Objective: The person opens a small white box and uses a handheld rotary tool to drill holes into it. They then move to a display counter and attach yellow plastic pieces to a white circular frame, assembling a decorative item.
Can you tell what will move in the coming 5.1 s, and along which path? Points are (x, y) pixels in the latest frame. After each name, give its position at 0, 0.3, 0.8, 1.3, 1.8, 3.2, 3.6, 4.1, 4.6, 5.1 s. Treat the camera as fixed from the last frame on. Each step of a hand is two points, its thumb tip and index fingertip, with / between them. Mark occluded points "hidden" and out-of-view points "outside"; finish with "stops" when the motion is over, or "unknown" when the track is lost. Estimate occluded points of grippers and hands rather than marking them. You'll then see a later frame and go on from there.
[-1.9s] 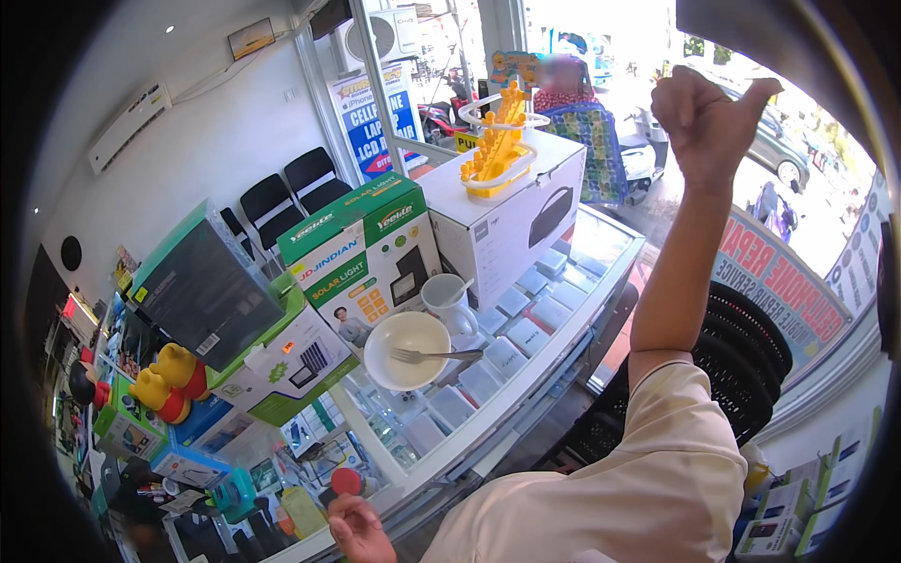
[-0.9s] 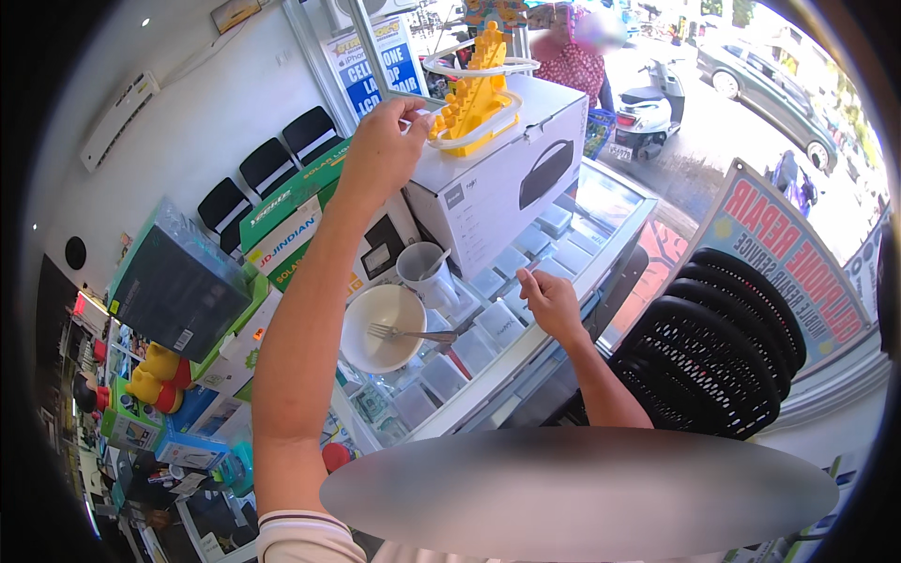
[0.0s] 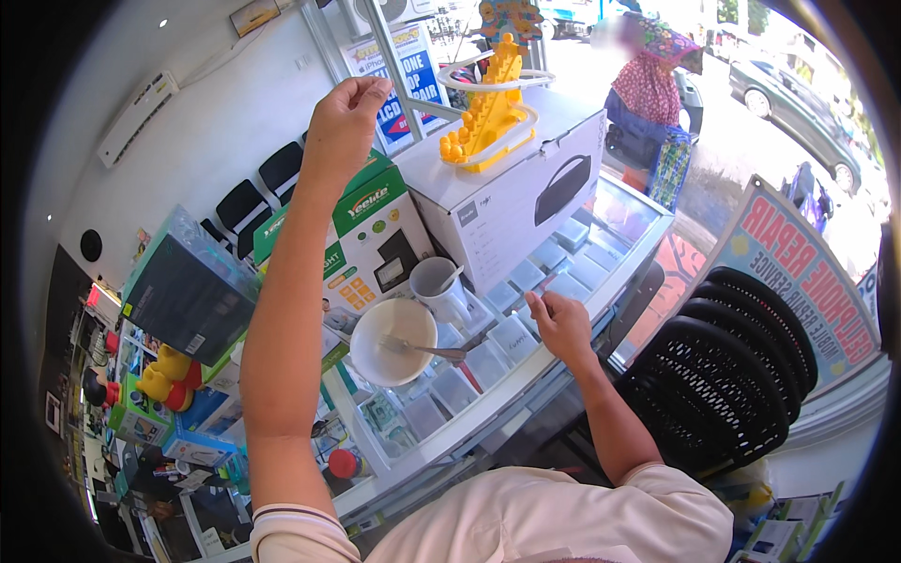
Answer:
left hand: (388, 80)/(386, 88) (330, 94)/(321, 81) (272, 328)/(279, 325) (402, 177)/(391, 167) (434, 96)/(426, 91) (416, 94)/(413, 91) (373, 350)/(363, 330) (270, 540)/(282, 523) (378, 510)/(381, 493) (458, 118)/(442, 120)
right hand: (528, 294)/(543, 318) (529, 295)/(542, 318) (529, 294)/(539, 314) (531, 293)/(537, 314) (525, 296)/(535, 317) (522, 302)/(535, 322) (527, 298)/(541, 319) (546, 282)/(545, 306) (574, 255)/(568, 281) (559, 268)/(564, 290)

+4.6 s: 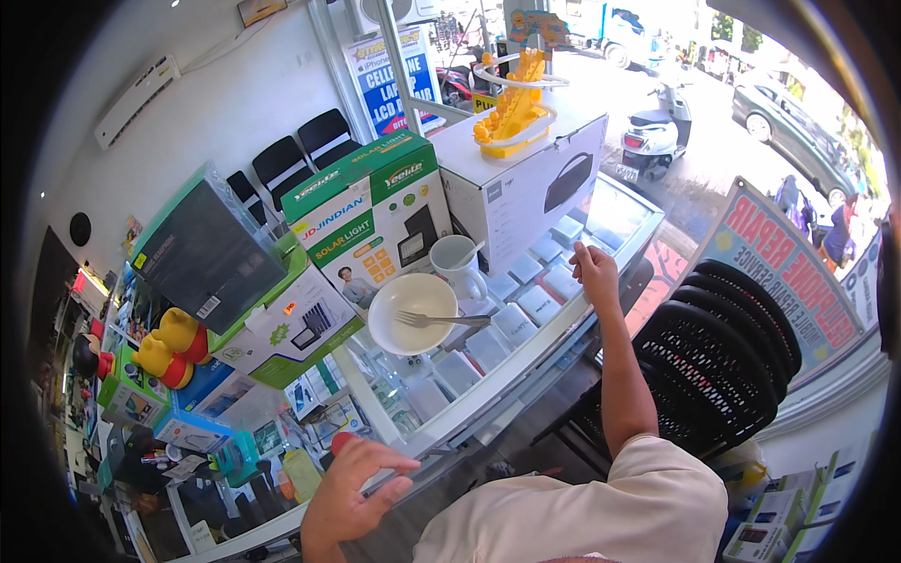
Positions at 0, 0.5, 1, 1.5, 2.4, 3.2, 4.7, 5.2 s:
left hand: (406, 479)/(407, 461) (488, 109)/(470, 110) (489, 113)/(461, 117) (472, 108)/(449, 115) (498, 57)/(478, 53) (488, 35)/(464, 35) (497, 16)/(476, 20) (486, 33)/(465, 31)
right hand: (577, 243)/(570, 267) (563, 254)/(566, 276) stops

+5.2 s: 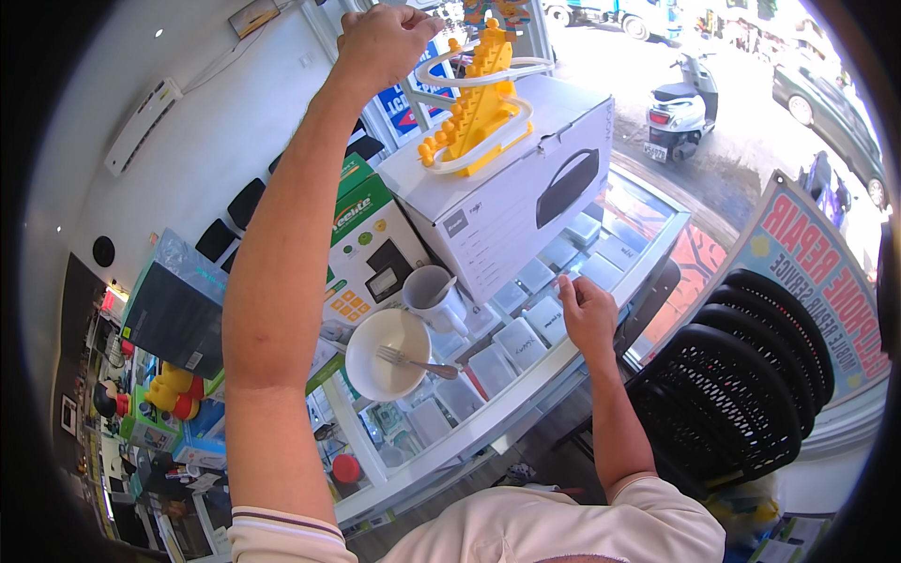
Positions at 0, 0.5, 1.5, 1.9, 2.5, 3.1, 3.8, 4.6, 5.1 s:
left hand: (434, 20)/(414, 23) (445, 27)/(448, 37) (433, 151)/(416, 150) (435, 149)/(420, 145) (436, 147)/(424, 139) (448, 131)/(433, 130) (460, 108)/(445, 106) (453, 93)/(440, 103) (434, 125)/(413, 130)

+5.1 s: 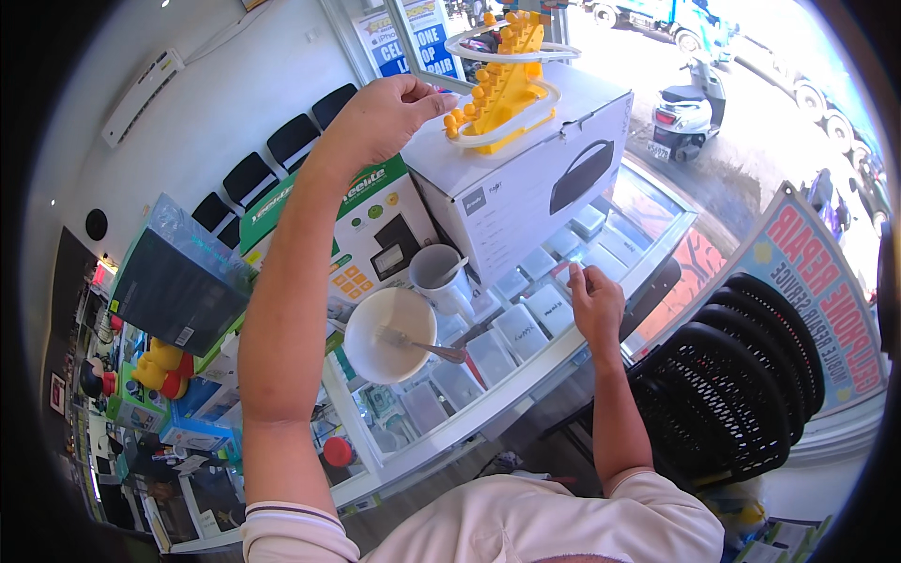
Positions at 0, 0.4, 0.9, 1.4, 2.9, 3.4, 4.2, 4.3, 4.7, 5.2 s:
left hand: (457, 99)/(432, 104) (456, 104)/(430, 110) (429, 86)/(409, 101) (328, 157)/(321, 163) (484, 180)/(446, 148) (497, 144)/(452, 125) (501, 148)/(447, 133) stops
right hand: (572, 264)/(575, 287) (573, 264)/(576, 286) (575, 263)/(577, 286) (573, 262)/(576, 284) (568, 266)/(572, 287) (584, 127)/(588, 113) (555, 114)/(520, 86) (557, 115)/(521, 87) (561, 115)/(524, 88) (553, 109)/(522, 92)

